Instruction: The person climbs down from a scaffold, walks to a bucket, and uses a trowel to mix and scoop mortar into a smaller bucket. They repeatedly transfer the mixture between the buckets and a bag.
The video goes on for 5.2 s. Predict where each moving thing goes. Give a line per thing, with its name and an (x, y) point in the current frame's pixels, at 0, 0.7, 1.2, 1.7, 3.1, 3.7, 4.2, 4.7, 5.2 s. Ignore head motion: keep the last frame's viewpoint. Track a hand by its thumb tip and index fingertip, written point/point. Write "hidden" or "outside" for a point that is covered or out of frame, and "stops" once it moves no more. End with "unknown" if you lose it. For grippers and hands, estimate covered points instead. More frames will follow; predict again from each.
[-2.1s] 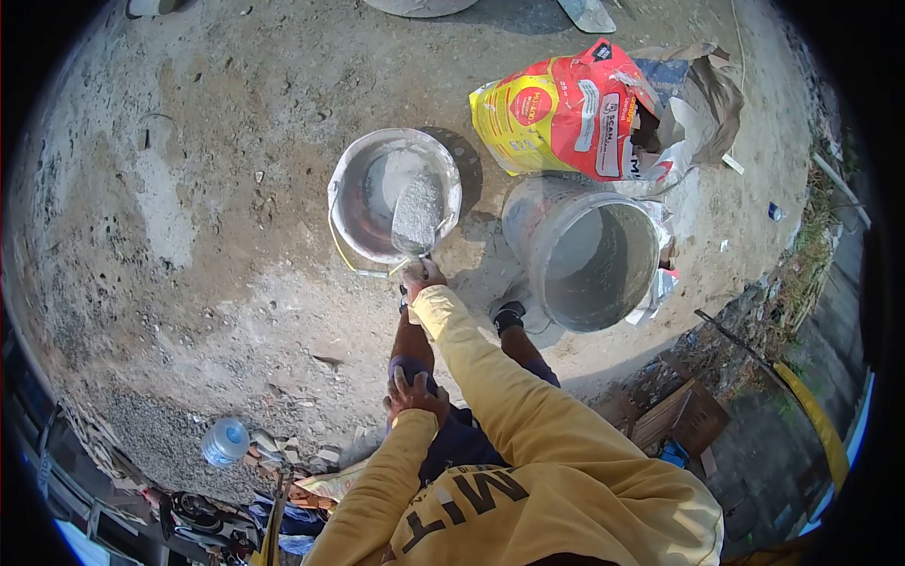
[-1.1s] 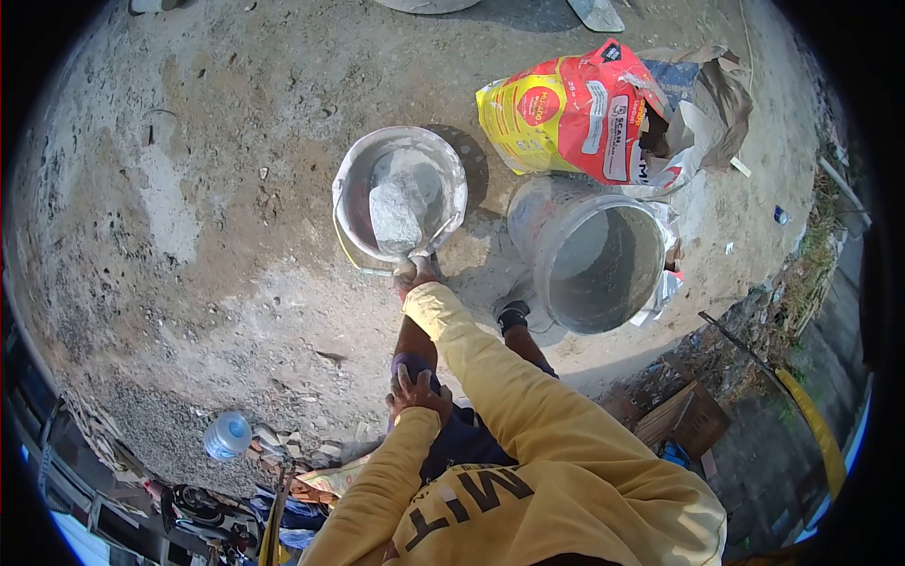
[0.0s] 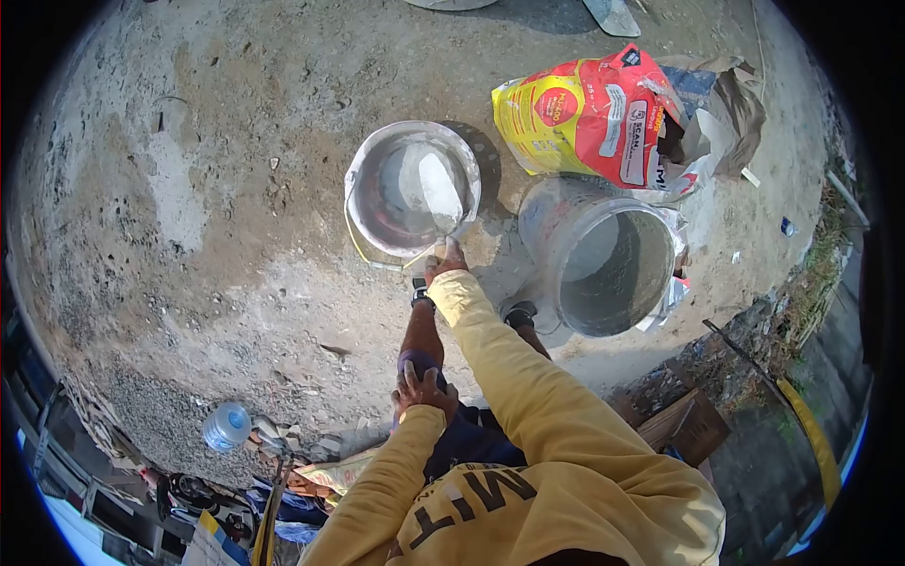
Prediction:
metal trowel with wooden handle: (443, 201) (485, 217) (611, 267) (577, 238) (421, 236) (415, 256) (604, 263) (571, 230) (614, 260)
left hand: (448, 389)/(432, 371) (457, 391)/(438, 371) (473, 388)/(457, 370) (481, 390)/(464, 372) (459, 386)/(438, 366) (462, 385)/(442, 365) (474, 385)/(459, 370) stops
right hand: (433, 263)/(450, 238) (460, 287)/(473, 265) (597, 303)/(608, 295) (562, 257)/(572, 249) (436, 276)/(436, 282) (449, 315)/(439, 304) (590, 303)/(596, 296) (550, 246)/(559, 246) (588, 302)/(601, 294)

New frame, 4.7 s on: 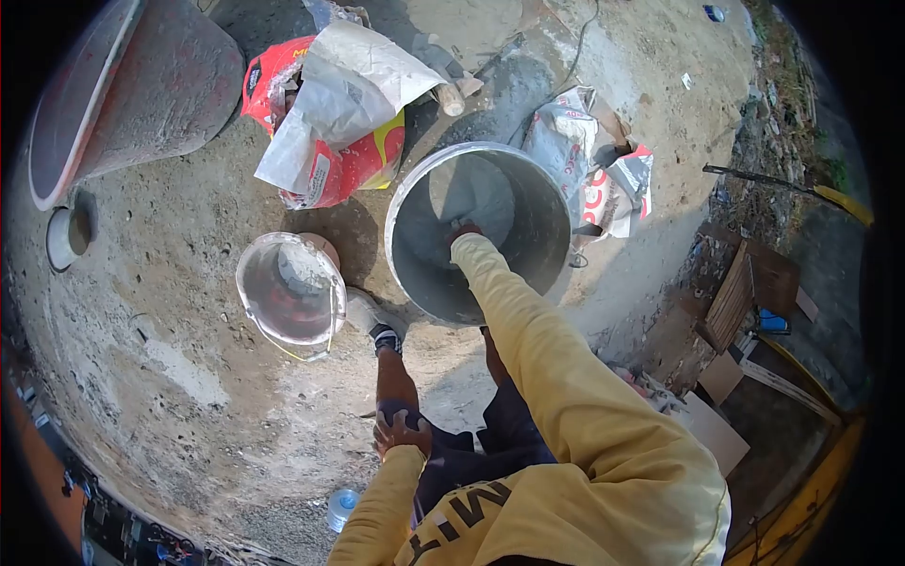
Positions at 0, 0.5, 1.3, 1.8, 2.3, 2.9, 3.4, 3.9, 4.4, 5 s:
metal trowel with wooden handle: (457, 205) (485, 220) (288, 336) (266, 342) (274, 326) (370, 320) (472, 210) (470, 211) (350, 308) (273, 320)
left hand: (422, 426)/(404, 414) (417, 427)/(400, 414) (395, 437)/(381, 424) (396, 436)/(383, 422) (410, 435)/(393, 423) (421, 430)/(405, 419) (428, 427)/(409, 418) (424, 427)/(409, 418) (404, 433)/(386, 419) (397, 437)/(382, 422)
right hand: (444, 238)/(459, 227) (483, 285)/(498, 264) (311, 359)/(319, 357) (290, 377)/(294, 368) (302, 360)/(315, 339) (417, 384)/(425, 355) (458, 261)/(465, 236) (465, 268)/(484, 249) (400, 373)/(402, 340) (295, 336)/(302, 338)

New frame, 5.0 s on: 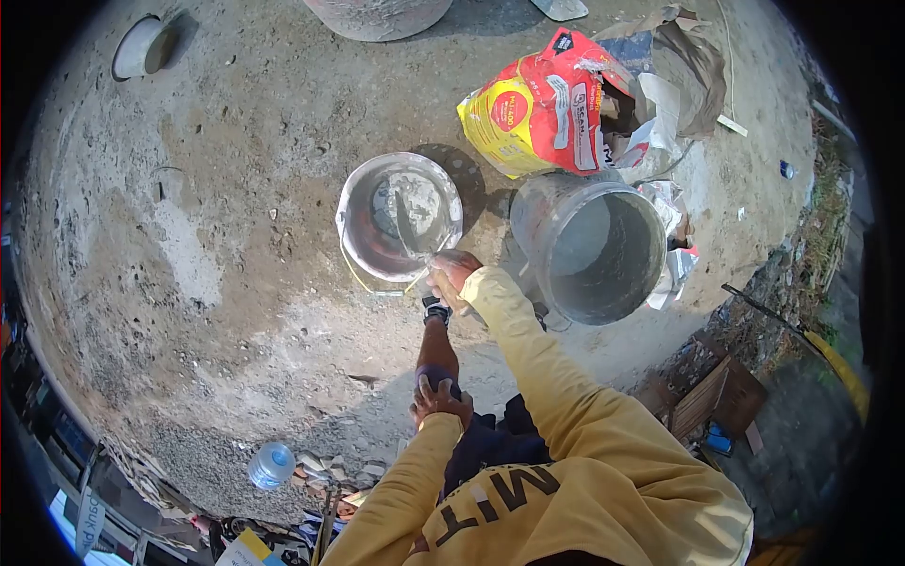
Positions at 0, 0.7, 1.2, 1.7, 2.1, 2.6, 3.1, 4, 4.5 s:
metal trowel with wooden handle: (407, 233) (453, 254) (575, 233) (569, 219) (602, 261) (437, 228) (414, 248) (588, 243) (566, 219)
left hand: (463, 398)/(445, 381) (475, 398)/(455, 381) (487, 397)/(471, 383) (488, 397)/(471, 383) (479, 394)/(460, 379) (463, 398)/(445, 381) (461, 398)/(444, 382) (485, 396)/(468, 382) (488, 397)/(470, 383)
right hand: (428, 259)/(427, 265) (480, 308)/(474, 302) (551, 277)/(553, 272) (556, 251)/(567, 248) (595, 323)/(610, 304) (452, 249)/(451, 259) (429, 291)/(430, 286) (573, 278)/(582, 273) (552, 246)/(563, 242)

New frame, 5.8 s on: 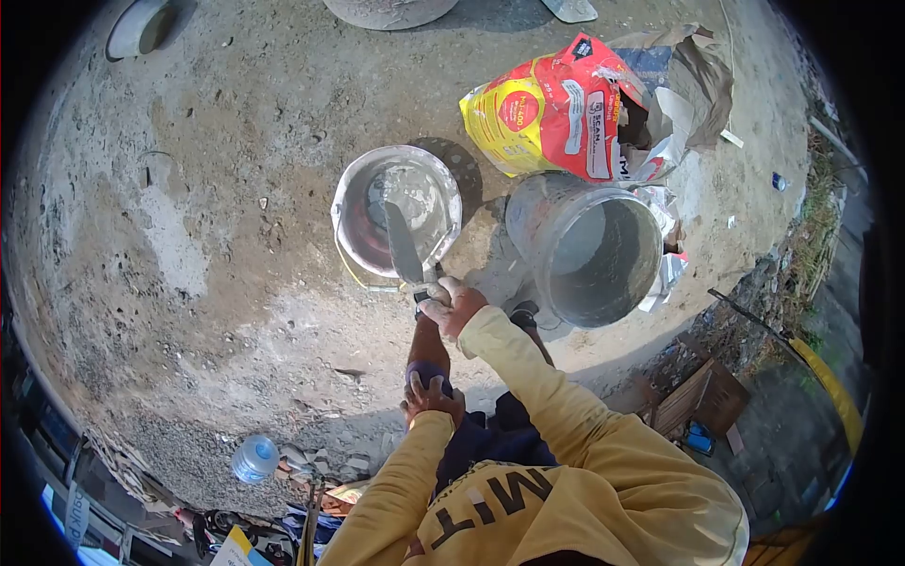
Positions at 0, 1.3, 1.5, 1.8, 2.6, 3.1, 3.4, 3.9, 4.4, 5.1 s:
metal trowel with wooden handle: (404, 252) (585, 268) (573, 236) (564, 227) (483, 260) (383, 237) (385, 224) (533, 287) (572, 230) (601, 260)
left hand: (454, 395)/(436, 379) (479, 392)/(462, 378) (481, 393)/(466, 381) (482, 395)/(464, 382) (463, 393)/(444, 376) (453, 395)/(435, 378) unknown
right hand: (422, 306)/(437, 287) (588, 322)/(593, 310) (559, 268)/(567, 264) (544, 260)/(551, 252) (520, 318)/(523, 293) (399, 272)/(398, 276) (394, 256)/(394, 261) (548, 347)/(549, 330) (549, 273)/(555, 262) (601, 323)/(614, 303)

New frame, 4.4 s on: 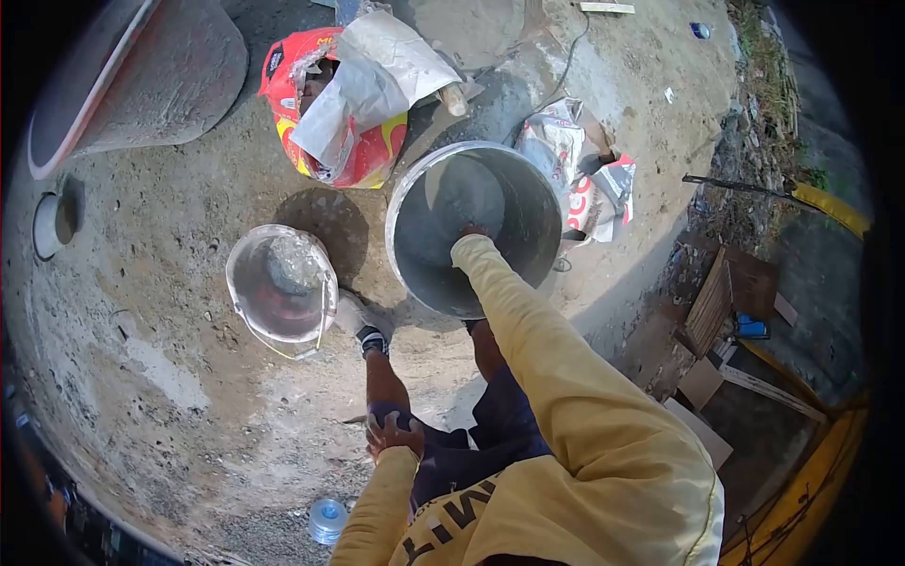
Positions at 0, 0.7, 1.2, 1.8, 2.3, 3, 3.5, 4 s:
metal trowel with wooden handle: (460, 207) (456, 240) (280, 288) (292, 296) (406, 299) (464, 213) (462, 205) (492, 413)
small mortar-stained bucket with yellow handle: (283, 283) (283, 283) (283, 283) (282, 282) (260, 299) (305, 356) (312, 398) (360, 456)
left hand: (413, 425)/(396, 415) (404, 425)/(386, 414) (387, 433)/(372, 419) (309, 343)/(319, 341) (260, 338)/(268, 342) (277, 441)/(267, 428) (285, 478)/(264, 463) (255, 551)/(230, 499)
right hand: (453, 264)/(459, 248) (490, 311)/(498, 280) (300, 297)/(310, 305) (311, 317)/(323, 301) (428, 369)/(432, 350) (457, 263)/(461, 237) (476, 266)/(478, 241) (607, 452)/(649, 384)

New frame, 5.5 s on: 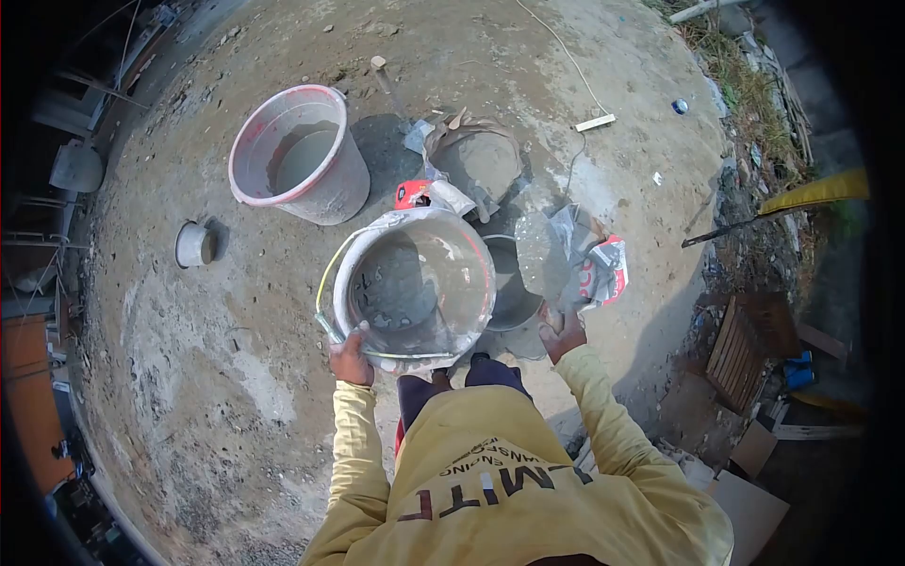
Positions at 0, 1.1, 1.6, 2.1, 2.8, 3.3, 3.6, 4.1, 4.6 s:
metal trowel with wooden handle: (542, 263) (496, 274) (437, 323) (402, 350) (414, 357) (428, 342) (434, 331) (434, 366) (430, 343)
small mortar-stained bucket with yellow handle: (414, 289) (412, 337) (406, 330) (402, 350) (402, 363) (409, 356) (416, 364) (416, 361) (411, 375)
left hand: (360, 327)/(352, 312) (373, 369)/(377, 366) (360, 368)/(365, 360) (356, 380)/(351, 364) (355, 392)/(352, 377) (364, 390)/(359, 373) (374, 390)/(369, 377) stops
right hand: (540, 326)/(557, 303) (497, 307)/(503, 297) (485, 349)/(481, 320) (431, 385)/(423, 357) (449, 396)/(446, 365) (463, 376)/(469, 362) (459, 361)/(464, 342) (462, 405)/(463, 387) (449, 391)/(454, 379)

